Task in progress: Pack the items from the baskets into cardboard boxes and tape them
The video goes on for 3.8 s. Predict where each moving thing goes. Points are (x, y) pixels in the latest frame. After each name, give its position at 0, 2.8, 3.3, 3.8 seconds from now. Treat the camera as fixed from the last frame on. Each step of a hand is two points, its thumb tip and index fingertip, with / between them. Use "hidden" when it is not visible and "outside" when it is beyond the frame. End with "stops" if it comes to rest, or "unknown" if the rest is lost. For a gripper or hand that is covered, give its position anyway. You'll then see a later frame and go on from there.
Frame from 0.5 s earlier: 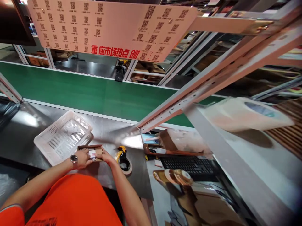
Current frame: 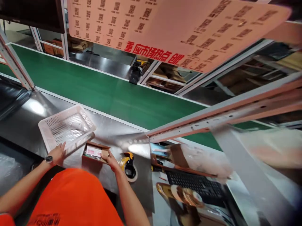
yellow tape dispenser: (129, 167) (99, 152) (100, 153) (96, 153)
white plastic basket: (67, 131) (59, 127) stops
left hand: (62, 151)/(65, 143) (92, 142)/(93, 144) (88, 135)/(90, 143) (88, 139)/(86, 145)

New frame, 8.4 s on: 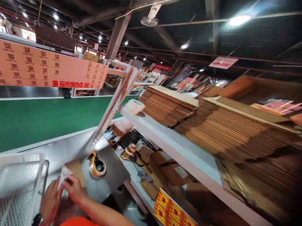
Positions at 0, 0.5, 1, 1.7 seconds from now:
white shipping label: (64, 177) (92, 197) (102, 194) (117, 202)
left hand: (61, 185)/(64, 179) (96, 205)/(90, 211) (111, 201)/(105, 204) (124, 207)/(118, 209)
right hand: (64, 182)/(61, 180) (97, 188)/(93, 190) (117, 201)/(110, 204) (132, 218)/(124, 220)

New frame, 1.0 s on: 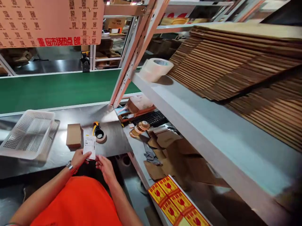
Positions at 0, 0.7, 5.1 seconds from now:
white shipping label: (90, 147) (101, 156) hidden
left hand: (94, 153)/(92, 155) (106, 161)/(103, 162) (72, 155)/(72, 155)
right hand: (99, 154)/(96, 156) (108, 169)/(104, 170) unknown

